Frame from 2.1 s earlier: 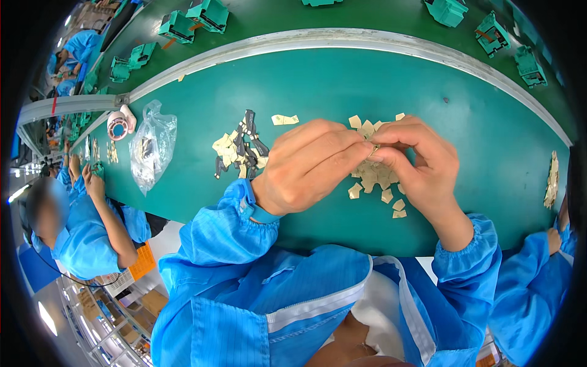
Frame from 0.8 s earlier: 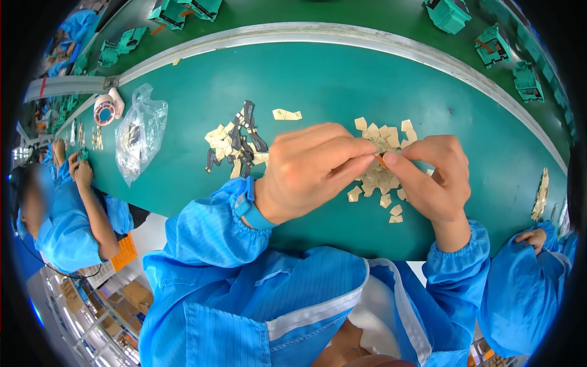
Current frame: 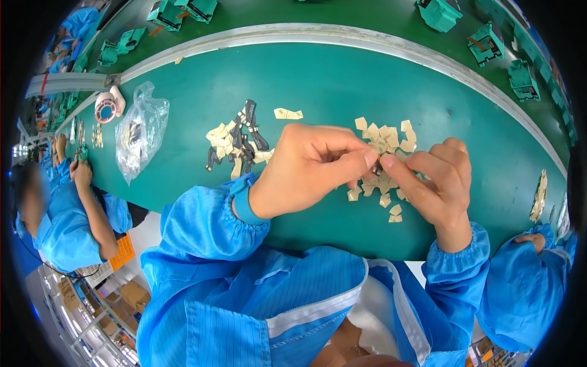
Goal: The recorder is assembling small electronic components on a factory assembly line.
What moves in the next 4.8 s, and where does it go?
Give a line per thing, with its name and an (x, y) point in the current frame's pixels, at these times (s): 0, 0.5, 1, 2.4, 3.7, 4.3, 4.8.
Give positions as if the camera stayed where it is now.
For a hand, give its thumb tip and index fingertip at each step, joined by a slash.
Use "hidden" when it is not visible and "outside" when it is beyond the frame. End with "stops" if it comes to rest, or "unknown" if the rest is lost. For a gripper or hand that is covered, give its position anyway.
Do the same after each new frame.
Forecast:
black flexible adhesive circuit strip: (377, 166) (372, 172) (413, 170) (453, 27) (418, 137) (419, 136) (409, 141)
green plastic housing: (486, 44) (486, 44) (486, 44) (446, 100) (353, 105) (356, 106) (363, 114)
left hand: (370, 158)/(374, 165) (363, 163)/(368, 165) (347, 142)/(353, 139) (368, 155)/(371, 96) (368, 151)/(344, 91) (373, 153)/(347, 93) (353, 147)/(359, 109)
right hand: (395, 177)/(394, 157) (392, 181)/(388, 164) (410, 170)/(418, 160) (474, 74)/(459, 40) (405, 143)/(419, 132) (405, 140)/(418, 132) (406, 150)/(409, 138)

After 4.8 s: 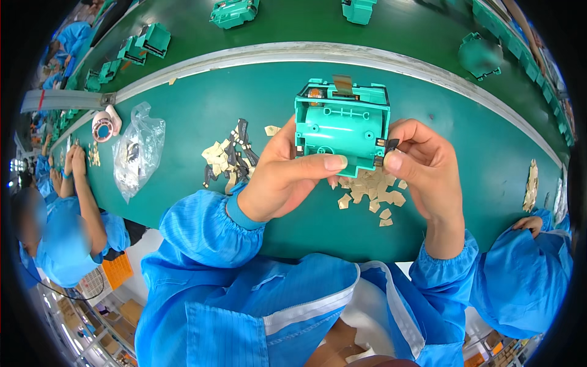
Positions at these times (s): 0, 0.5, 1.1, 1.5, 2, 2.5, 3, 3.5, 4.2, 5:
black flexible adhesive circuit strip: (390, 147) (377, 156) (371, 156) (370, 156) (367, 159) (364, 150) (348, 153) (361, 160) (344, 158) (357, 167)
green plastic housing: (341, 126) (354, 130) (348, 128) (350, 129) (350, 130) (338, 120) (340, 122) (345, 127) (342, 127) (356, 133)
left hand: (337, 157)/(342, 121) (322, 141)/(346, 115) (317, 139)/(334, 95) (319, 140)/(341, 96) (317, 143)/(341, 99) (313, 131)/(327, 94) (296, 125)/(341, 116) (306, 128)/(346, 117) (302, 130)/(352, 130) (303, 133)/(345, 126)
right hand: (387, 155)/(389, 144) (385, 155)/(383, 151) (379, 156)/(380, 153) (379, 156)/(380, 153) (377, 157)/(381, 153) (374, 158)/(374, 139) (389, 157)/(390, 135) (378, 154)/(382, 153) (403, 133)/(398, 126) (386, 139)/(370, 164)

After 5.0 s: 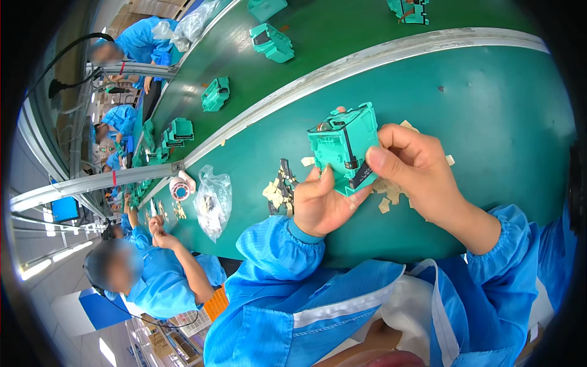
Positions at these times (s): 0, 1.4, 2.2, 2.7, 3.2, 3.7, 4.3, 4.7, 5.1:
black flexible adhesive circuit strip: (361, 174) (369, 159) hidden hidden hidden hidden hidden hidden hidden
green plastic housing: (344, 149) (328, 138) (305, 146) (309, 30) (286, 48) stops
black flexible adhesive circuit strip: hidden hidden hidden hidden hidden hidden (281, 190) (339, 157) (366, 148)
left hand: (313, 161)/(354, 139) (342, 157)/(327, 122) (352, 160)/(304, 116) (386, 183)/(333, 130) (281, 177)/(268, 173) (271, 186)/(266, 182) (277, 193)/(271, 187) (344, 174)/(339, 159) (356, 169)/(359, 141)
right hand: (375, 141)/(378, 167) (367, 147)/(363, 117) (370, 146)/(367, 101) (337, 27)/(351, 14) (439, 56)/(431, 41) (424, 67)/(415, 55) (401, 100)/(391, 91) (350, 167)/(340, 146) (372, 162)/(376, 164)

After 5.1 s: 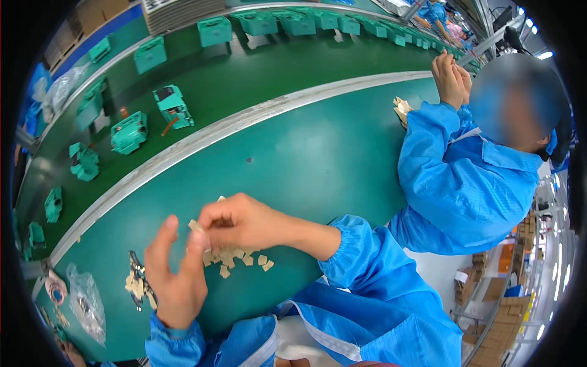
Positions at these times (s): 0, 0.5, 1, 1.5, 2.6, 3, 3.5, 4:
black flexible adhesive circuit strip: (196, 227) (202, 232) (208, 237) (211, 237) (196, 229) (209, 232) (213, 233) (216, 243)
left hand: (193, 246)/(188, 222) (195, 259)/(199, 236) (198, 247)/(193, 232) (205, 247)/(201, 237) (187, 236)/(184, 226) (204, 242)/(201, 232) (207, 243)/(209, 236) (205, 244)/(212, 244)
right hand: (205, 237)/(209, 238) (214, 249)/(207, 245) (215, 238)/(210, 233) (217, 230)/(208, 228) (222, 235)/(219, 227) (229, 238)/(212, 232) (228, 235)/(213, 228) (231, 241)/(216, 238)

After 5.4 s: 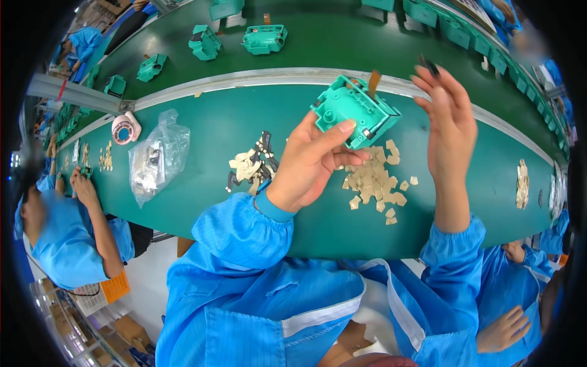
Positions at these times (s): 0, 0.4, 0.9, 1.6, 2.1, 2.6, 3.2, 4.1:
black flexible adhesive circuit strip: (430, 67) (399, 142) (392, 142) (391, 144) (388, 140) (379, 144) (368, 150) (367, 150)
green plastic housing: (356, 112) (336, 117) (337, 124) (341, 126) (340, 126) (344, 126) (346, 128) (348, 129)
left hand: (349, 124)/(357, 114) (356, 137)/(320, 97) (359, 144)/(312, 101) (363, 147)/(315, 102) (363, 147)/(317, 103) (340, 134)/(354, 119) (348, 149)/(355, 127) (347, 149)/(355, 126)
right hand: (428, 95)/(426, 71) (392, 144)/(401, 138) (385, 145)/(393, 137) (383, 147)/(393, 139) (381, 145)/(390, 136) (393, 140)/(383, 139) (380, 151)/(382, 143) (380, 153)/(386, 138)

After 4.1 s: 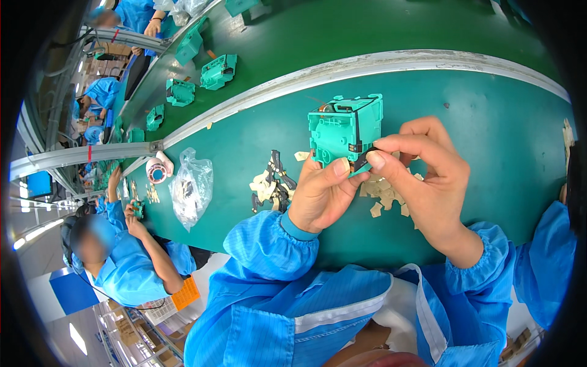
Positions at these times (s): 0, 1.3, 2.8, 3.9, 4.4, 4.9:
green plastic housing: (345, 133) (348, 136) (350, 136) (352, 139) stops
left hand: (338, 163)/(349, 129) (328, 157)/(354, 136) (328, 152)/(349, 142) (336, 160)/(355, 138) (337, 159)/(357, 140) (343, 160)/(361, 140)
right hand: (378, 160)/(381, 140) (379, 154)/(380, 155) (376, 154)/(382, 154) (371, 152)/(375, 161) (373, 149)/(375, 160) (378, 150)/(369, 156)

